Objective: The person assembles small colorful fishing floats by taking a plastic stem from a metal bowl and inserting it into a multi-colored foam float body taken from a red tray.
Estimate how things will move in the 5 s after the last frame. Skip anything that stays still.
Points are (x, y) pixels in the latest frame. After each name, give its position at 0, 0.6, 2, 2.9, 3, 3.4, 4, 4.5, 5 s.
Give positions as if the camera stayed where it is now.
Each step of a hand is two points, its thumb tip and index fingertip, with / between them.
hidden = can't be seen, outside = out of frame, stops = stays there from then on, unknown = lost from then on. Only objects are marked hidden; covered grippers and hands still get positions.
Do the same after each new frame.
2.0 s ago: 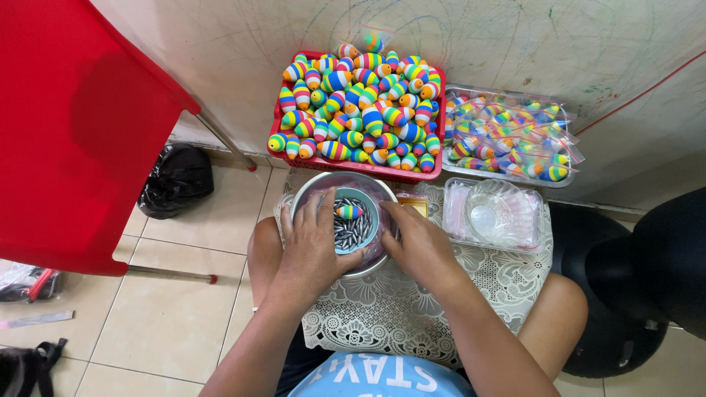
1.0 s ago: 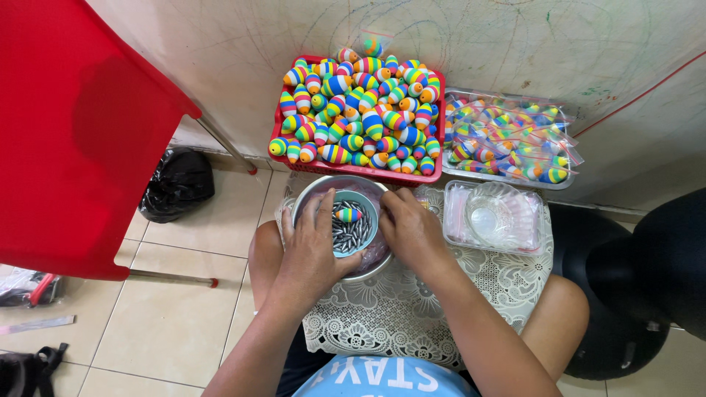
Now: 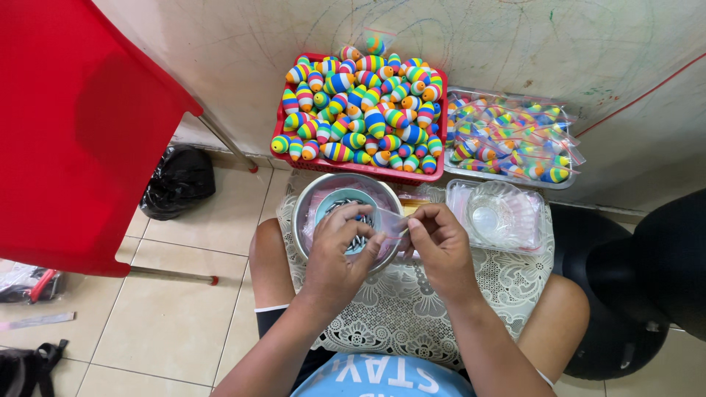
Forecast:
small clear zip bag: (390, 224) (402, 269) (401, 292) (401, 290) (401, 290) (402, 289) (402, 298) (405, 282) (403, 294)
left hand: (386, 238)/(373, 239) (402, 285)/(393, 292) (417, 325)/(411, 264) (418, 305)/(411, 269) (419, 305)/(411, 270) (409, 303)/(406, 263) (387, 290)/(382, 292) (387, 291)/(376, 268) (410, 302)/(409, 283)
right hand: (412, 222)/(411, 221) (396, 290)/(408, 278) (414, 291)/(428, 315) (419, 309)/(425, 288) (416, 308)/(421, 290) (418, 306)/(411, 297) (427, 317)/(420, 309) (435, 298)/(427, 287) (411, 312)/(398, 299)

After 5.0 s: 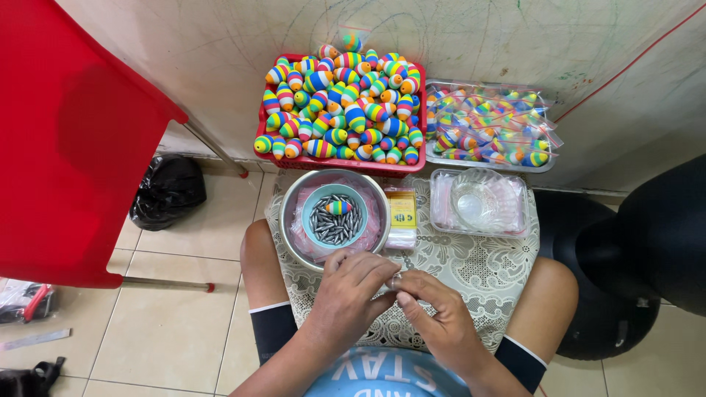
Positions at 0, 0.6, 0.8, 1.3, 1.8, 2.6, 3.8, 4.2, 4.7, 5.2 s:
small clear zip bag: (390, 280) (386, 281) (385, 281) (375, 274) (369, 277) (297, 249) (352, 258) (371, 262) (362, 254) (361, 254)
rainbow-striped foam float: (339, 207) (339, 207) (339, 207) (339, 207) (339, 207) (330, 207) (366, 249) (362, 264) (354, 259) (349, 259)
left hand: (398, 288)/(396, 269) (398, 291)/(391, 267) (395, 293)/(390, 266) (390, 286)/(380, 250) (385, 284)/(377, 260) (322, 251)/(306, 224) (378, 263)/(367, 232) (386, 272)/(379, 241) (372, 266)/(360, 225) (373, 269)/(359, 223)
right hand: (399, 297)/(386, 285) (400, 289)/(385, 284) (398, 290)/(382, 283) (395, 287)/(383, 274) (388, 287)/(375, 276) (337, 213)/(336, 204) (380, 258)/(376, 248) (372, 270)/(378, 270) (385, 263)/(371, 258) (384, 264)/(377, 263)

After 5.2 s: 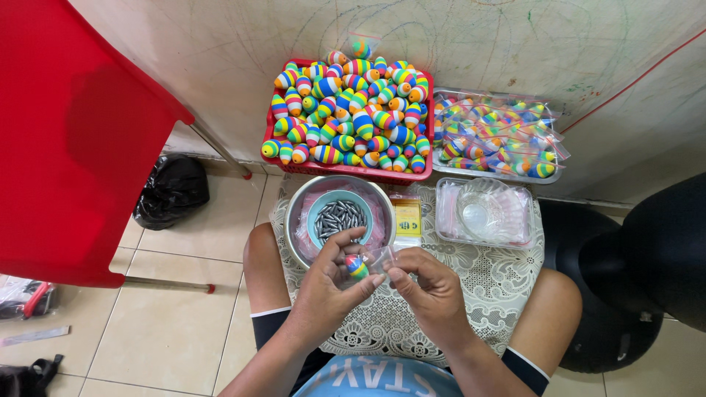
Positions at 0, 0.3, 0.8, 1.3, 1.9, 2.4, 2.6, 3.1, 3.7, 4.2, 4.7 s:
small clear zip bag: (368, 262) (370, 274) (378, 276) (379, 279) (380, 278) (379, 279) (379, 279) (381, 281) (376, 278) (377, 276) (388, 286)
rainbow-striped foam float: (356, 267) (354, 282) (367, 289) (371, 292) (371, 292) (371, 293) (371, 291) (365, 290) (358, 280) (357, 280) (370, 289)
left hand: (380, 278)/(366, 231) (381, 270)/(381, 263) (382, 271)/(381, 270) (387, 273)/(381, 273) (385, 272)/(380, 275) (385, 275)/(380, 277) (385, 275)/(380, 276) (386, 273)/(380, 280) (372, 265)/(368, 268) (370, 267)/(368, 269) (393, 283)/(388, 282)
right hand: (391, 274)/(384, 272) (386, 280)/(377, 276) (390, 278)/(394, 260) (385, 278)/(385, 279) (385, 277)/(386, 280) (386, 278)/(385, 282) (385, 277)/(385, 278) (390, 283)/(390, 287) (389, 286)/(389, 290) (390, 290)/(390, 287) (380, 295)/(375, 292)

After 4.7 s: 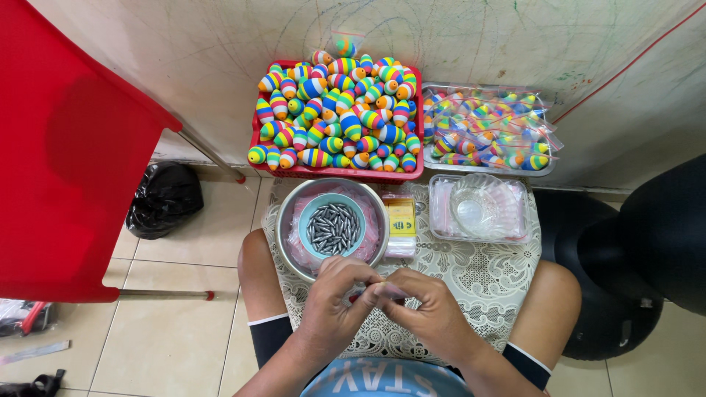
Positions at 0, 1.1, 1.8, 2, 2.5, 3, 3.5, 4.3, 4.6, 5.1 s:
left hand: (385, 288)/(379, 287) (332, 268)/(330, 254) (341, 269)/(340, 255) (341, 270)/(338, 255) (342, 269)/(336, 252) (342, 271)/(341, 256) (345, 271)/(345, 256) (338, 268)/(339, 252) (321, 260)/(318, 242) (319, 254)/(319, 239)
right hand: (373, 300)/(367, 297) (447, 133)/(441, 133) (435, 136)/(439, 137) (434, 134)/(435, 135) (441, 123)/(444, 105) (424, 147)/(421, 151) (418, 157)/(423, 152) (418, 149)/(422, 151) (420, 145)/(422, 147) (439, 134)/(431, 135)

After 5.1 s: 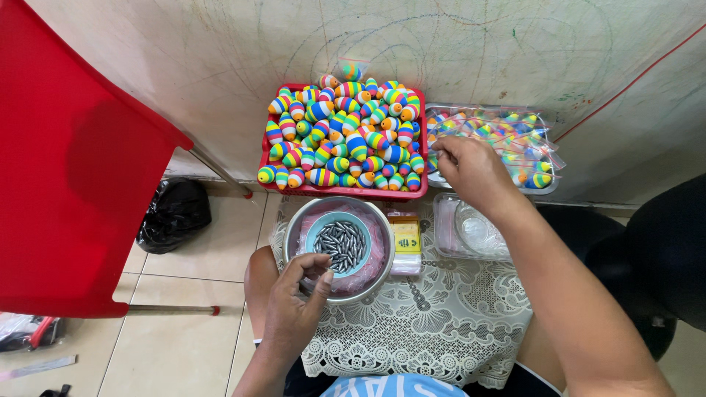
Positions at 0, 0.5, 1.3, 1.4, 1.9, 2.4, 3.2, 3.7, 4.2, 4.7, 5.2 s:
striped float in a clear bag: hidden hidden hidden hidden hidden hidden (477, 113) (438, 81) (385, 67) (378, 70) (378, 70)
left hand: (327, 273)/(327, 259) (319, 266)/(317, 254) (331, 259)/(331, 249) stops
right hand: (444, 155)/(436, 155) (415, 248)/(406, 237) (533, 198)/(528, 187) (529, 191)/(524, 180) (489, 148)/(488, 136) (460, 150)/(460, 142) (494, 107)/(495, 105) (461, 73)/(461, 78) (396, 63)/(397, 66) (388, 70)/(393, 60) (432, 116)/(431, 110)

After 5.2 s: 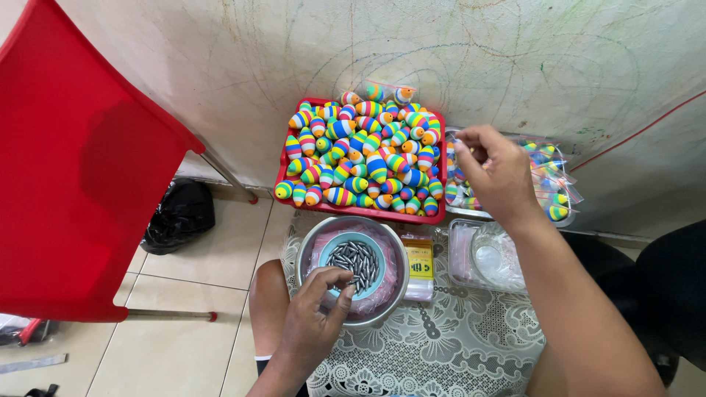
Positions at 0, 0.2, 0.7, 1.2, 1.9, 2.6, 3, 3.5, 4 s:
left hand: (349, 288)/(350, 275) (345, 290)/(345, 277) (352, 290)/(352, 277) (350, 293)/(352, 279) (335, 274)/(335, 262) (326, 242)/(322, 233) (379, 297)/(359, 236) (374, 300)/(354, 227) (371, 294)/(349, 224)
right hand: (459, 146)/(457, 140) (468, 212)/(465, 205) (427, 327)/(421, 321) (408, 345)/(407, 343) (406, 346)/(406, 339) (409, 342)/(409, 339) (408, 306)/(409, 286) (386, 279)/(392, 267) (391, 270)/(394, 269)

